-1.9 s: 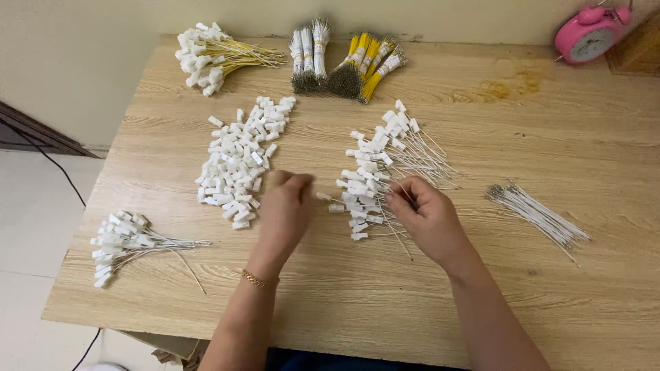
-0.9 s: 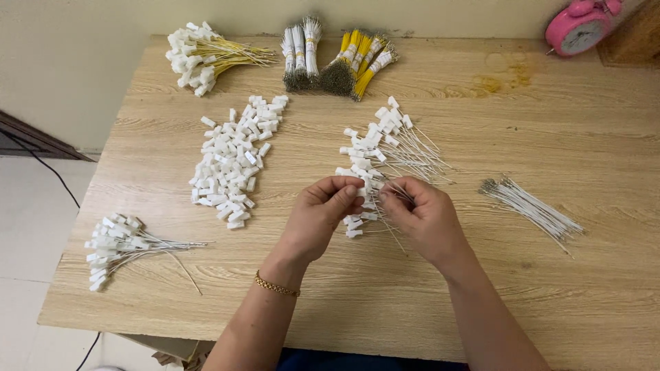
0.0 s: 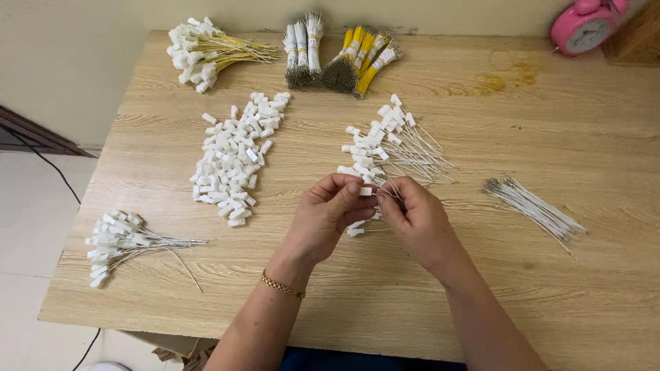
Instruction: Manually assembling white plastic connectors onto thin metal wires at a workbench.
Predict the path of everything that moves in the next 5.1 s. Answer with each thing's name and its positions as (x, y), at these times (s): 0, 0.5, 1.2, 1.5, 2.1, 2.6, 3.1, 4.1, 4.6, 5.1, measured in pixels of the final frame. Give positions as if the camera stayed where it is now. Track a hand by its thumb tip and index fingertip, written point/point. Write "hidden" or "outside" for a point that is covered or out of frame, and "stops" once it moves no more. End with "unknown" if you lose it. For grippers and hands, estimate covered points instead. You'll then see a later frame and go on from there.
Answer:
small bunch of thin white wires: (393, 191) (386, 194) (401, 177) (404, 186) (399, 193) (393, 194) (380, 181) (400, 187) (396, 185) (398, 193)
white plastic connector: hidden hidden hidden (342, 177) (359, 191) (363, 191) hidden hidden hidden hidden
left hand: (352, 184)/(359, 184) (354, 187)/(358, 186) (273, 148)/(269, 146) (343, 184)/(344, 175) (355, 192)/(362, 185) (361, 194)/(368, 186) (339, 174)/(332, 152) (314, 186)/(317, 170) (319, 185)/(317, 179) (351, 191)/(359, 184)
right hand: (380, 198)/(384, 197) (375, 198)/(379, 200) (394, 184)/(393, 170) (387, 190)/(384, 187) (385, 201)/(386, 196) (378, 199)/(381, 196) (376, 187)/(373, 186) (392, 189)/(391, 187) (396, 184)/(388, 190) (381, 198)/(379, 190)

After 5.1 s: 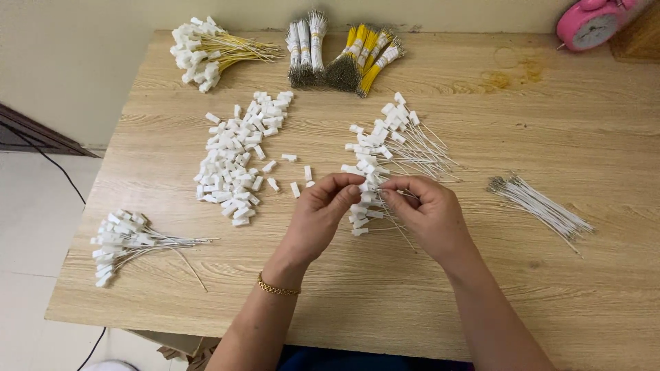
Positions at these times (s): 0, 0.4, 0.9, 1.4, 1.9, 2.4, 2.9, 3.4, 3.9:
small bunch of thin white wires: (402, 192) (400, 190) (390, 193) (388, 190) (391, 172) (385, 201) stops
white plastic connector: (310, 184) (310, 184) (310, 184) (310, 184) (325, 189) (340, 194) (355, 200) (358, 198) (363, 195)
left hand: (355, 189)/(363, 183) (354, 189)/(363, 182) (358, 191)/(367, 186) (361, 190)/(370, 185) (307, 192)/(313, 177) (304, 186)/(303, 178) (355, 206)/(355, 195) (355, 201)/(356, 194) (359, 200)/(361, 191)
right hand: (386, 196)/(383, 189) (388, 191)/(387, 190) (380, 195)/(381, 193) (380, 195)/(382, 198) (392, 177)/(387, 164) (378, 207)/(379, 205) (383, 209)/(380, 201) (381, 208)/(385, 201) (384, 206)/(387, 199)

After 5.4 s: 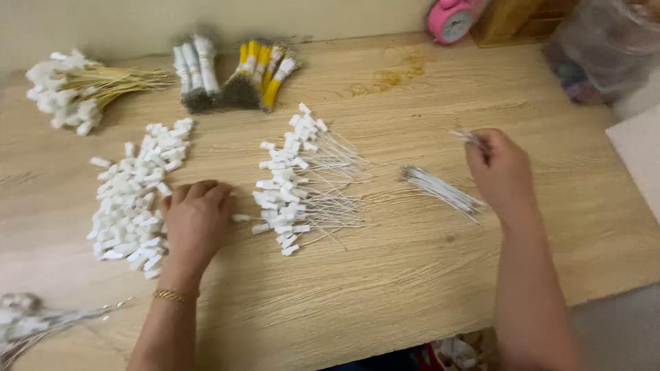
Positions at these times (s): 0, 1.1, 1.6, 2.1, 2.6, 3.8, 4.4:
bunch of metal-tipped white wires: (472, 139) (301, 208) (298, 217) (310, 205) (301, 214) (326, 186) (313, 204)
white plastic connector: (199, 224) (199, 224) (199, 224) (199, 224) (199, 224) hidden (262, 214)
left hand: (232, 197)/(226, 190) (276, 223)/(278, 210) (277, 226)/(284, 225) (258, 220)/(270, 211) (265, 222)/(278, 216) (217, 224)/(198, 224) (265, 214)/(271, 198)
right hand: (467, 146)/(470, 142) (295, 219)/(299, 220) (293, 228)/(296, 227) (300, 219)/(303, 219) (291, 227)/(297, 224) (319, 191)/(321, 195) (298, 217)/(295, 213)

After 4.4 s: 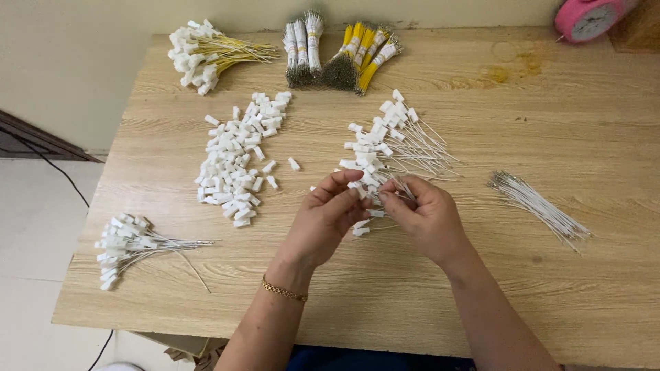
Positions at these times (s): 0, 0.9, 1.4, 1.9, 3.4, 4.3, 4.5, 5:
bunch of metal-tipped white wires: (402, 189) (392, 193) (385, 181) (412, 171) (404, 186) (402, 189) (401, 191) (392, 192)
white plastic connector: (294, 164) (294, 164) (294, 164) hidden (364, 185) (362, 190) stops
left hand: (353, 189)/(360, 175) (353, 191)/(356, 186) (371, 184)/(367, 179) (296, 163)/(292, 161) (354, 188)/(365, 176) (346, 178)/(367, 183) stops
right hand: (385, 198)/(382, 194) (377, 204)/(379, 199) (381, 192)/(389, 198) (405, 175)/(398, 171) (389, 197)/(390, 194) (391, 197)/(396, 185) (390, 200)/(392, 191) (384, 202)/(385, 190)

